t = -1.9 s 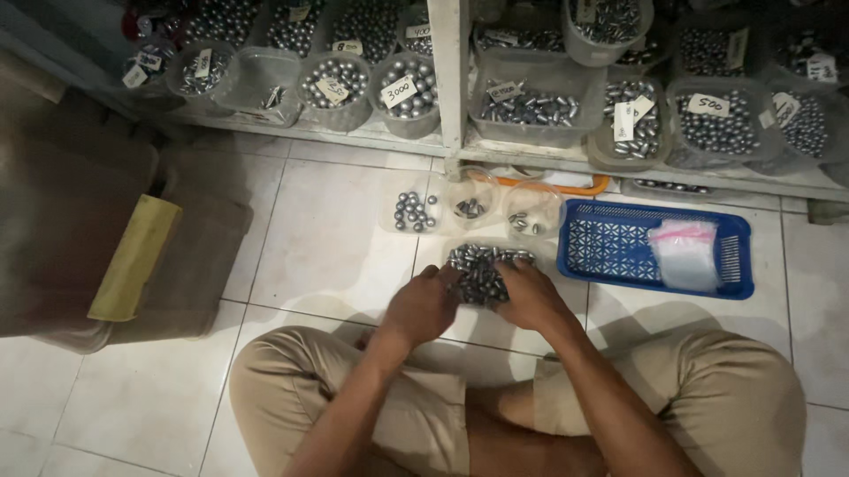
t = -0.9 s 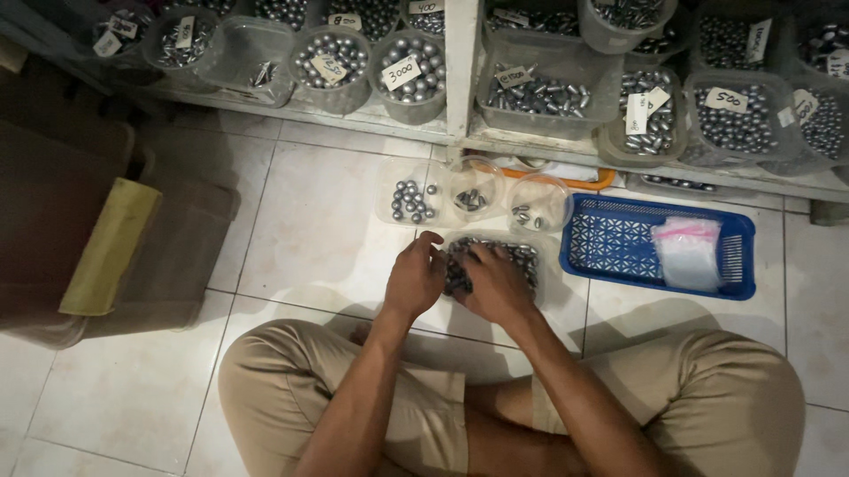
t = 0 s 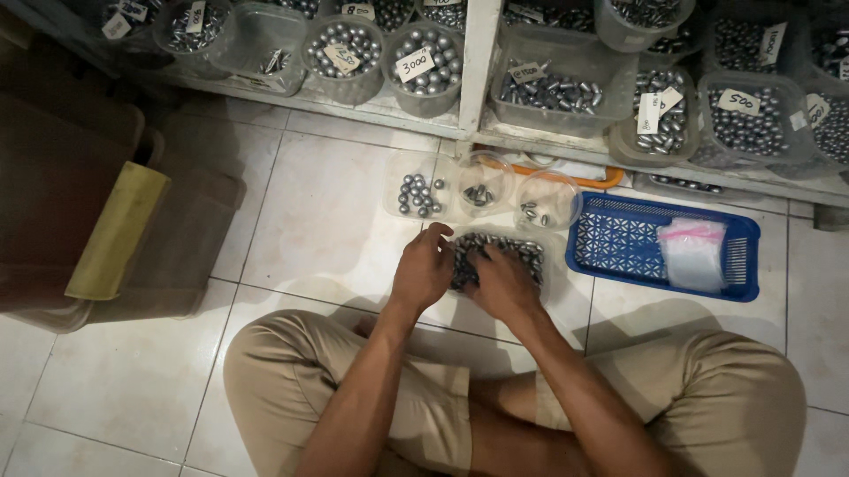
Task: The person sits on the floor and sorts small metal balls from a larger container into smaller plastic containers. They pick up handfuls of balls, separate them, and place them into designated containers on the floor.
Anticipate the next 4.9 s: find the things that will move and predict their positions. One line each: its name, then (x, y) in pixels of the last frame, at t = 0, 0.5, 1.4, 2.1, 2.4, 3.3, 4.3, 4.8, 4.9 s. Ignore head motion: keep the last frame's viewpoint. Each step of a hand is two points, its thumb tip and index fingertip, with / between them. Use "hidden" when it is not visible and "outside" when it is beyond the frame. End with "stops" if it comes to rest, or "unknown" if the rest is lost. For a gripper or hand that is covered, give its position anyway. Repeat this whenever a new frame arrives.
handful of oval metal sinkers: hidden hidden (503, 262) (495, 265) (490, 265) (497, 271) (479, 265) (466, 259) (466, 258)
oval metal sinker: hidden hidden hidden hidden hidden hidden (524, 232) (489, 189) (484, 191)
left hand: (445, 249)/(450, 235) (445, 249)/(450, 234) (457, 241)/(465, 238) (485, 226)/(518, 224) (488, 233)/(520, 228) (495, 244)/(529, 229) (465, 229)/(506, 225) (458, 231)/(489, 228) (457, 229)/(488, 227)
right hand: (467, 283)/(470, 256) (481, 275)/(474, 259) (492, 271)/(490, 255) (489, 292)/(474, 244) (486, 294)/(477, 235) (520, 273)/(508, 244) (535, 237)/(532, 224) (497, 193)/(491, 185) (492, 192)/(487, 187)

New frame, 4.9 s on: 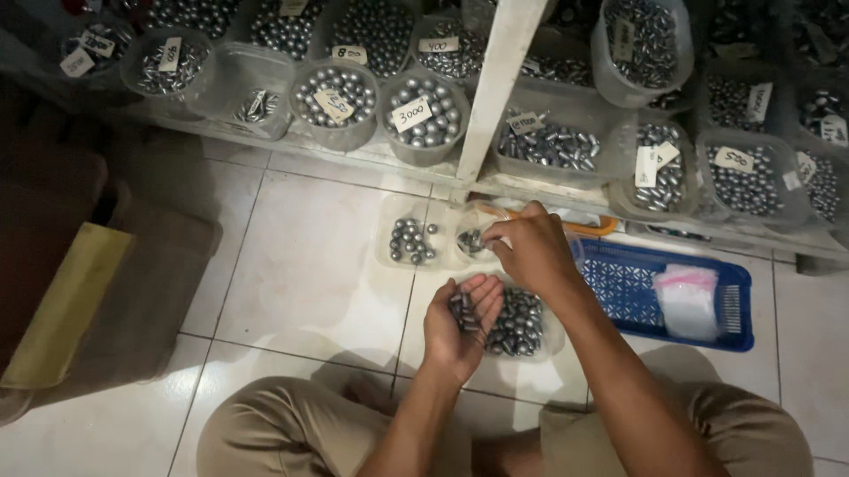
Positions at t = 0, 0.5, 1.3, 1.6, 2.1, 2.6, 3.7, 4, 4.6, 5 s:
handful of oval metal sinkers: (463, 311) (463, 313) (502, 328) (501, 329) (501, 330) (494, 326) (463, 316) (461, 314) (464, 314) (477, 309)
oval metal sinker: hidden hidden hidden hidden (520, 328) (540, 306) (519, 266) (485, 239) (481, 237) hidden
left hand: (453, 281)/(486, 278) (454, 282)/(486, 278) (491, 287)/(537, 298) (492, 288)/(534, 286) (491, 288)/(534, 289) (486, 285)/(526, 281) (457, 288)/(477, 282) (454, 286)/(475, 280) (453, 283)/(476, 278) (466, 277)/(495, 273)
right hand: (491, 245)/(486, 239) (495, 243)/(484, 238) (523, 333)/(510, 299) (527, 331)/(516, 305) (525, 331)/(514, 302) (547, 314)/(536, 295) (528, 269)/(523, 254) (496, 243)/(489, 237) (491, 240)/(479, 236) (500, 340)/(485, 316)

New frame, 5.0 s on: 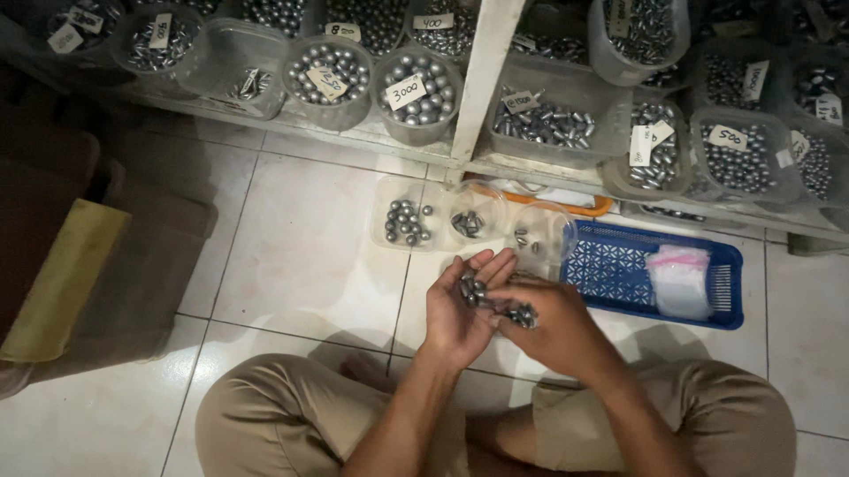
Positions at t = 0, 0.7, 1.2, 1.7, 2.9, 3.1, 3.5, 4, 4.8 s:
handful of oval metal sinkers: (472, 289) (477, 293) (472, 294) (460, 292) (450, 281) (456, 291) (467, 312) (461, 324) (452, 331)
oval metal sinker: hidden (494, 300) (513, 289) (532, 263) (457, 290) (463, 297) (495, 317) (499, 327) (521, 304)
left hand: (461, 257)/(490, 253) (464, 259)/(494, 258) (462, 260)/(492, 258) (451, 263)/(475, 262) (428, 248)/(470, 232) (429, 254)/(477, 239) (467, 285)/(498, 271) (451, 294)/(486, 288) (451, 302)/(477, 304)
right hand: (495, 317)/(480, 294) (510, 306)/(500, 288) (523, 294)/(515, 279) (538, 276)/(540, 256) (465, 307)/(446, 282) (472, 308)/(451, 284) (501, 328)/(486, 302) (501, 333)/(496, 311) (527, 318)/(527, 293)

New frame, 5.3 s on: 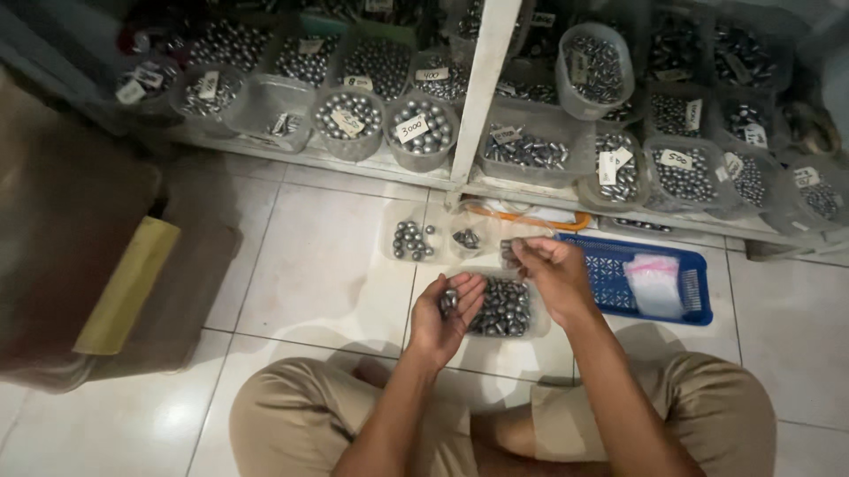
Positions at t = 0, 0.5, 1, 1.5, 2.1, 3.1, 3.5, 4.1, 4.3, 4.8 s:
handful of oval metal sinkers: (448, 303) (442, 296) (442, 295) (442, 292) (458, 294) (460, 297) (461, 299) (465, 301) stops
oval metal sinker: (507, 245) (480, 224) (467, 234) hidden hidden hidden hidden hidden hidden hidden
oval metal sinker: hidden hidden hidden hidden hidden (483, 294) (507, 284) (562, 244) (553, 244) (537, 244)
left hand: (444, 276)/(469, 276) (435, 270)/(460, 271) (437, 272)/(461, 269) (435, 268)/(464, 266) (428, 260)/(479, 259) (435, 267)/(483, 267) (437, 265)/(486, 266) (443, 266)/(490, 269) (448, 268)/(494, 271) (463, 274)/(493, 276)
right hand: (512, 245)/(510, 243) (487, 224)/(477, 216) (472, 239)/(467, 233) (480, 230)/(472, 220) (469, 304)/(460, 276) (480, 302)/(483, 275) (516, 288)/(506, 273) (566, 245)/(572, 240) (552, 249)/(550, 235) (539, 247)/(540, 242)

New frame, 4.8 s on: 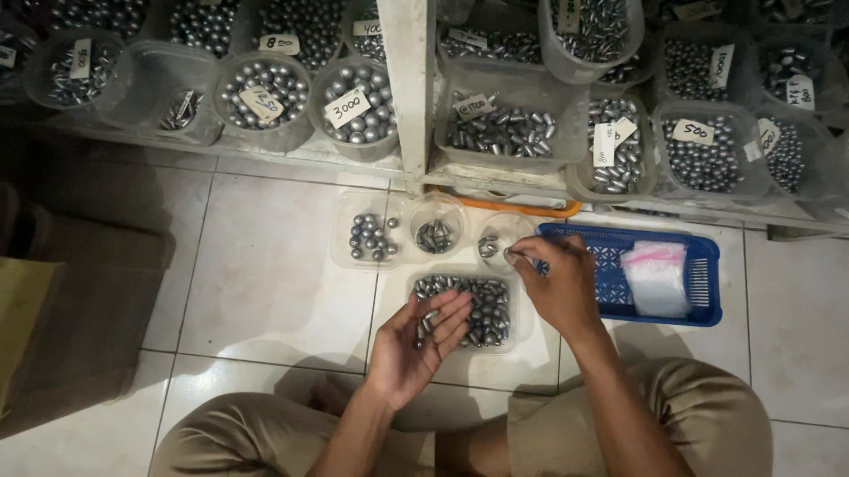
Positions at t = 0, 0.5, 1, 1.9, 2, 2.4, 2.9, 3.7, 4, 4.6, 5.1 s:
handful of oval metal sinkers: (424, 327) (418, 328) (428, 338) (421, 339) (417, 336) (415, 333) (416, 333) (422, 332) (418, 331) (412, 330) (407, 332)
oval metal sinker: hidden hidden (433, 336) (448, 327) (457, 322) (485, 297) (520, 261) hidden hidden hidden hidden
left hand: (417, 296)/(456, 294) (411, 299)/(447, 292) (406, 297)/(461, 309) (396, 296)/(454, 293) (389, 294)/(448, 289) (391, 294)/(446, 288) (416, 303)/(442, 300) (398, 293)/(448, 287) (387, 294)/(443, 283) (380, 296)/(438, 280) (375, 298)/(434, 281)
right hand: (513, 257)/(513, 251) (528, 255)/(515, 243) (448, 352)/(429, 329) (453, 341)/(452, 306) (460, 334)/(460, 300) (487, 302)/(488, 276) (520, 271)/(524, 252) (521, 271)/(516, 254) (438, 353)/(425, 327) (415, 352)/(418, 329) (416, 355)/(424, 318)

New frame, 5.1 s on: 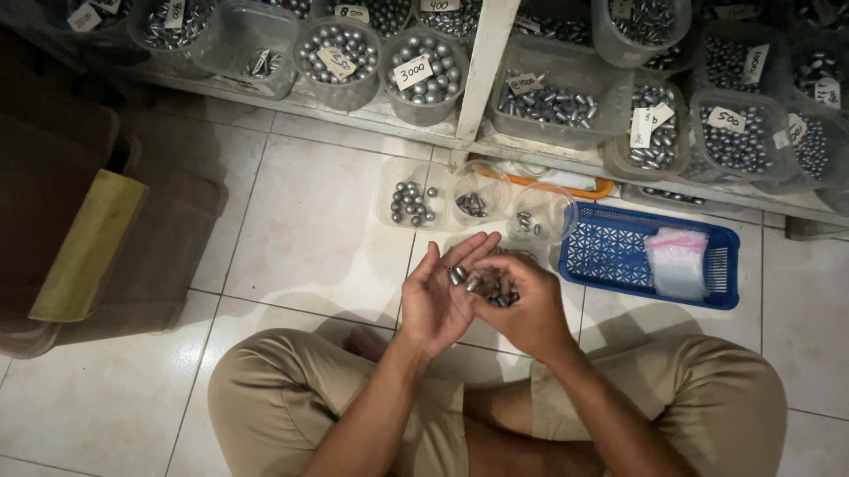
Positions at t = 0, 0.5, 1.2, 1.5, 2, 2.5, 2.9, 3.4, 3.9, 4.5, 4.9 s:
handful of oval metal sinkers: (458, 276) (455, 274) (455, 275) (442, 277) (438, 271) (445, 268) (460, 276) (474, 284) (472, 285) (462, 280) (465, 282)
oval metal sinker: (472, 284) (503, 281) (501, 274) (516, 231) (482, 198) hidden hidden hidden hidden hidden hidden
oval metal sinker: hidden hidden hidden hidden hidden (449, 266) (466, 276) (479, 284) (490, 290) (540, 247) (576, 221)
left hand: (433, 240)/(485, 232) (431, 240)/(483, 234) (432, 240)/(482, 235) (436, 247)/(467, 244) (433, 241)/(463, 240) (426, 234)/(469, 231) (431, 237)/(483, 238) (447, 245)/(499, 249) (456, 247)/(505, 251) (450, 246)/(493, 245) (463, 255)/(495, 254)
right hand: (466, 296)/(476, 261) (503, 298)/(513, 252) (497, 282)/(506, 264) (514, 242)/(523, 218) (490, 198)/(484, 194) (475, 245)/(466, 229) (475, 292)/(461, 267) (482, 299)/(475, 276) (488, 295)/(492, 285) (548, 248)/(533, 237) (580, 224)/(574, 211)

